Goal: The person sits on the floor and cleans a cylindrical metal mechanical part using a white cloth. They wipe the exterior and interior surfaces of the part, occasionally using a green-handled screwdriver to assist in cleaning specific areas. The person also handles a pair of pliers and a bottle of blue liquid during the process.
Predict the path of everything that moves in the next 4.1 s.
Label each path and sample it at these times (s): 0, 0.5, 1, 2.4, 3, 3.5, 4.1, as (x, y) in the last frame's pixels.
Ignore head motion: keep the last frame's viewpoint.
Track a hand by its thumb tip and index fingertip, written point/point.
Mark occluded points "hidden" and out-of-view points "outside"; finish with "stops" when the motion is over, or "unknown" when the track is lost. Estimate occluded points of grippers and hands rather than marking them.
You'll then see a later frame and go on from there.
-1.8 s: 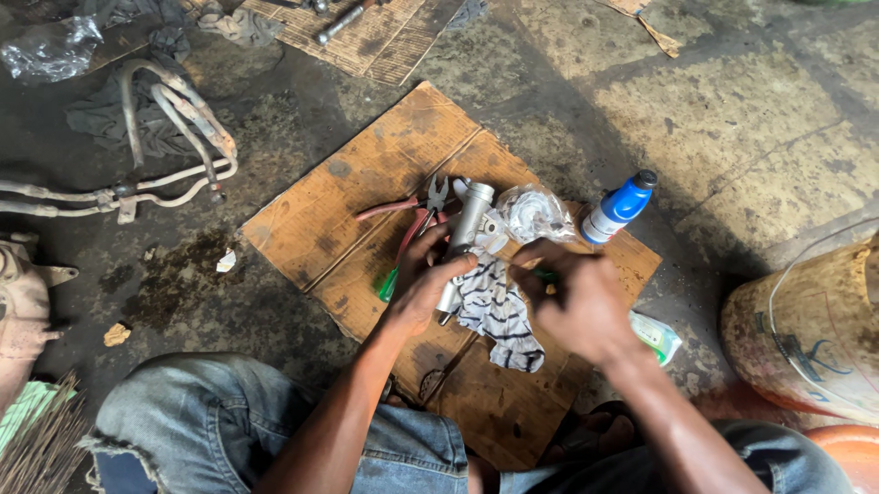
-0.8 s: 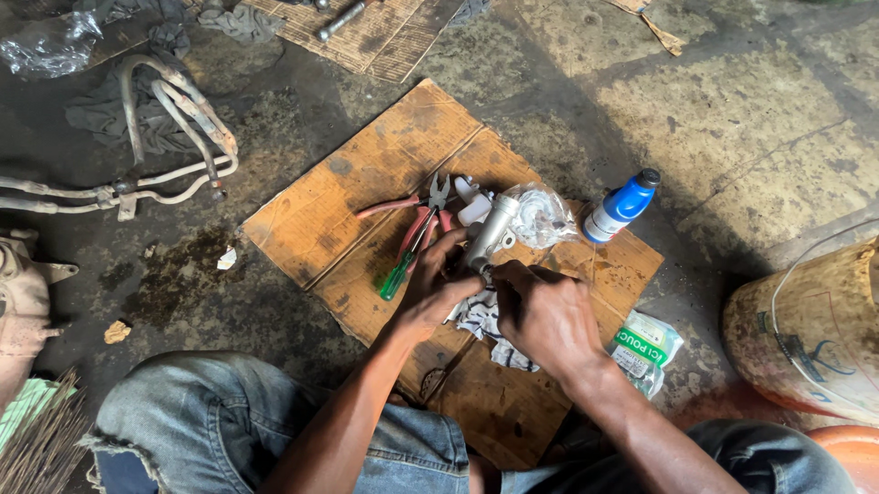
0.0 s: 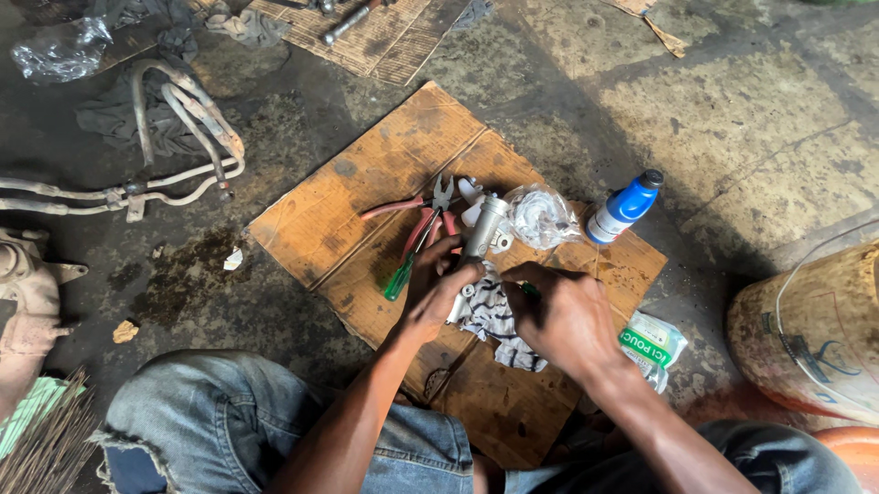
silver metal cylinder part: (475, 257) (479, 262) (474, 264) (477, 261) (447, 276) (443, 291) (455, 289)
small green-handled screwdriver: (522, 287) hidden hidden hidden (505, 317) hidden hidden
left hand: (479, 273)/(474, 245) (480, 267)/(482, 242) (481, 262)/(483, 262) (480, 246)/(477, 250) (445, 243)/(456, 245) (437, 197)/(472, 210) (481, 248)/(492, 176)
right hand: (526, 306)/(506, 272) (513, 303)/(503, 281) (520, 306)/(502, 277) (497, 281)/(497, 270) (483, 303)/(481, 300) (484, 301)/(489, 309) (507, 283)/(498, 285)

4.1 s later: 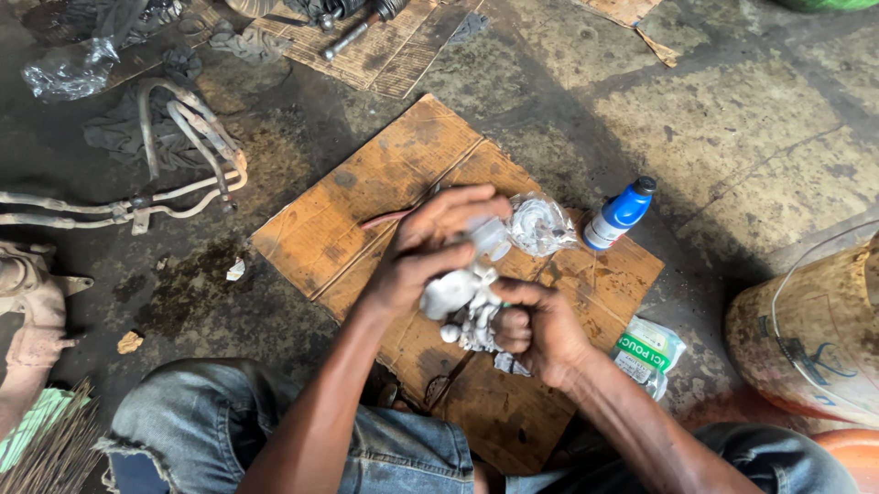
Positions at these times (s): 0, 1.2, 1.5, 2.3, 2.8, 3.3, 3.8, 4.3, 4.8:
silver metal cylinder part: (452, 292) (470, 271) (455, 293) (469, 306) (469, 273) (444, 255) (428, 246) (452, 254) (473, 255)
white striped cloth: (482, 325) (483, 330) (476, 344) (490, 345) (495, 334) (480, 324) (502, 329) (487, 325) (495, 339)
left hand: (476, 253)/(486, 185) (418, 228)/(447, 228) (476, 239)/(479, 263) (496, 258)/(475, 205) (481, 263)/(471, 235) (455, 238)/(438, 210) (434, 228)/(438, 203) (469, 247)/(458, 216) (491, 273)/(473, 232)
right hand: (504, 288)/(496, 291) (503, 306)/(503, 310) (492, 317)/(500, 319) (510, 299)/(514, 302) (497, 297)/(503, 307) (490, 294)/(500, 308) (517, 299)/(517, 300) (502, 299)/(495, 286) (495, 301)/(488, 296)

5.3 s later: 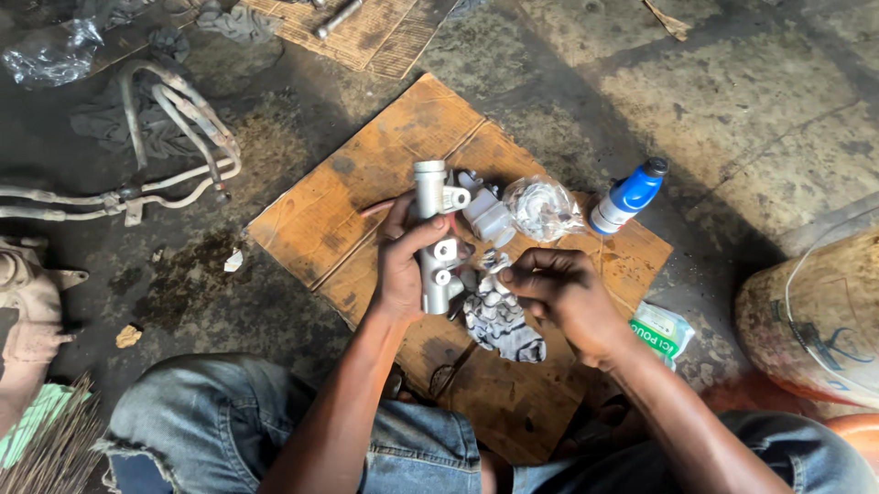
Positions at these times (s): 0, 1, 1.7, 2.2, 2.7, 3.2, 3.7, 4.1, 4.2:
silver metal cylinder part: (435, 239) (466, 249) (465, 268) (448, 324) (433, 258) (452, 267) (460, 264) (459, 293) (460, 292)
white striped cloth: (500, 316) (486, 324) (482, 327) (470, 339) (508, 316) (479, 321) (492, 325) (469, 334) (469, 334)
left hand: (441, 220)/(441, 199) (490, 249)/(467, 220) (484, 259)/(471, 247) (487, 291)/(471, 314) (434, 235)/(449, 226) (468, 250)/(466, 230) (483, 258)/(474, 237) (479, 284)/(473, 266) (481, 287)/(475, 267)
right hand: (509, 279)/(514, 292) (499, 281)/(503, 290) (503, 308)/(499, 281) (506, 344)/(501, 341) (537, 281)/(526, 276) (502, 307)/(488, 286) (492, 296)/(492, 298) (499, 332)/(504, 323) (487, 323)/(479, 318)

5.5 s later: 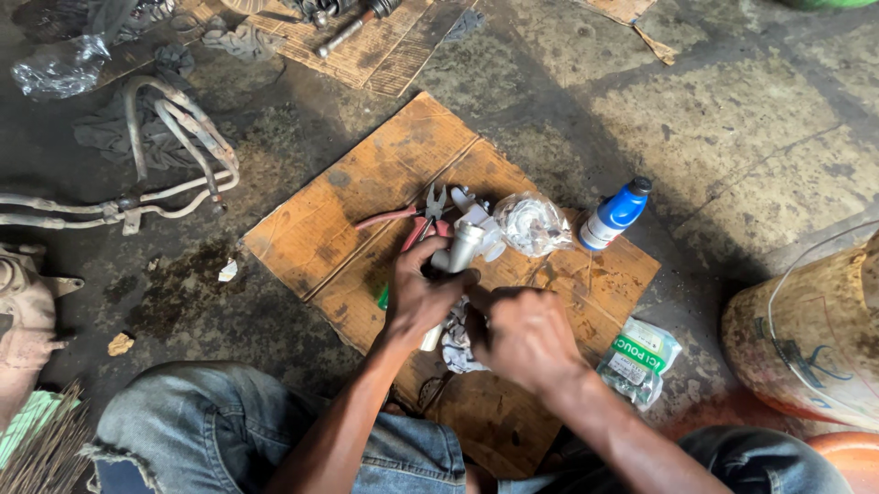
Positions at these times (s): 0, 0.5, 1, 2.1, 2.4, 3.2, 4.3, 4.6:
silver metal cylinder part: (449, 281) (450, 307) (448, 295) (449, 275) (444, 269) (453, 285) (439, 268) (442, 271)
white striped cloth: (460, 340) (463, 345) (487, 338) (485, 319) (494, 316) (471, 320) (486, 318) (486, 318)
small green-handled screwdriver: hidden hidden hidden hidden hidden hidden (544, 323) (515, 278)
left hand: (470, 276)/(462, 255) (472, 298)/(460, 287) (473, 290)/(467, 274) (476, 260)/(463, 249) (471, 247)/(467, 241) (480, 277)/(470, 264) (462, 239)/(456, 234) (470, 236)/(461, 233)
right hand: (490, 326)/(473, 299) (486, 345)/(481, 322) (485, 326)/(475, 322) (482, 304)/(481, 316) (487, 305)/(489, 307) (483, 322)/(479, 313) (529, 329)/(516, 313) (509, 293)/(497, 273)

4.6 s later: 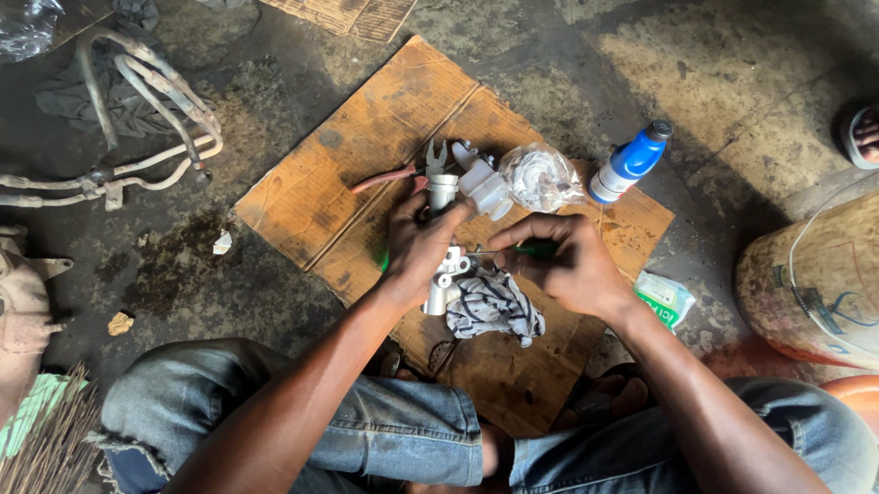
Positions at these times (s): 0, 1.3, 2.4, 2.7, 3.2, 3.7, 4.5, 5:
small green-handled screwdriver: (519, 250) (510, 236) (490, 251) (490, 251) (498, 250) (497, 259) (497, 273) (504, 275)
left hand: (469, 207)/(459, 204) (475, 221)/(469, 225) (466, 224)/(466, 220) (465, 220)/(466, 229) (470, 213)/(463, 216) (468, 224)/(463, 236) (471, 211)/(465, 210) (466, 216)/(460, 221)
right hand: (513, 266)/(500, 246) (499, 247)/(502, 232) (482, 265)/(477, 253) (481, 267)/(478, 251) (478, 263)/(483, 252) (494, 301)/(469, 280) (491, 287)/(485, 274) (492, 301)/(477, 300)

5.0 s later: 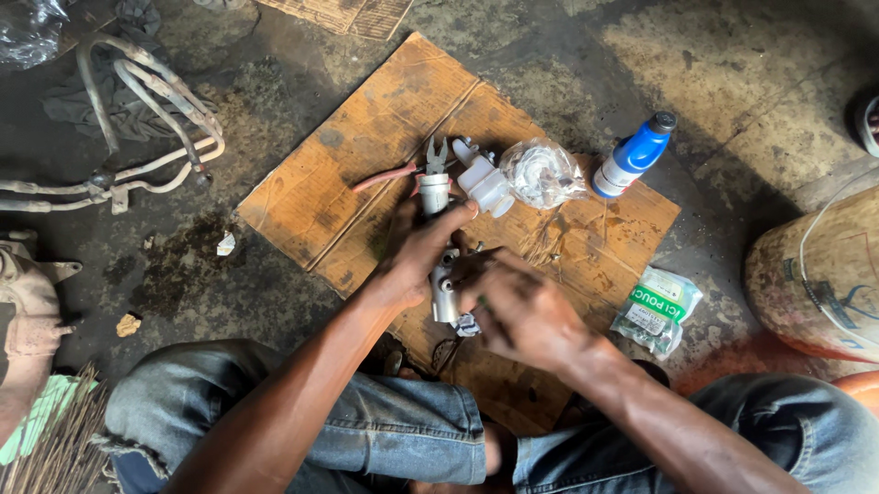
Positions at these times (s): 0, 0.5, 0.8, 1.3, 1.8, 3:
silver metal cylinder part: (441, 248) (446, 249) (446, 253) (447, 255) (440, 263) (417, 233)
small green-handled screwdriver: (505, 270) (513, 272) (510, 276) hidden hidden (518, 245)
left hand: (466, 210)/(460, 216) (477, 206)/(469, 212) (472, 197)/(465, 200) (481, 220)/(472, 224) (471, 232)/(463, 238) (408, 201)/(435, 187)
right hand: (493, 296)/(478, 296) (517, 289)/(506, 291) (515, 290)/(504, 284) (510, 296)/(493, 278) (492, 295)/(476, 268) (510, 243)/(510, 237)

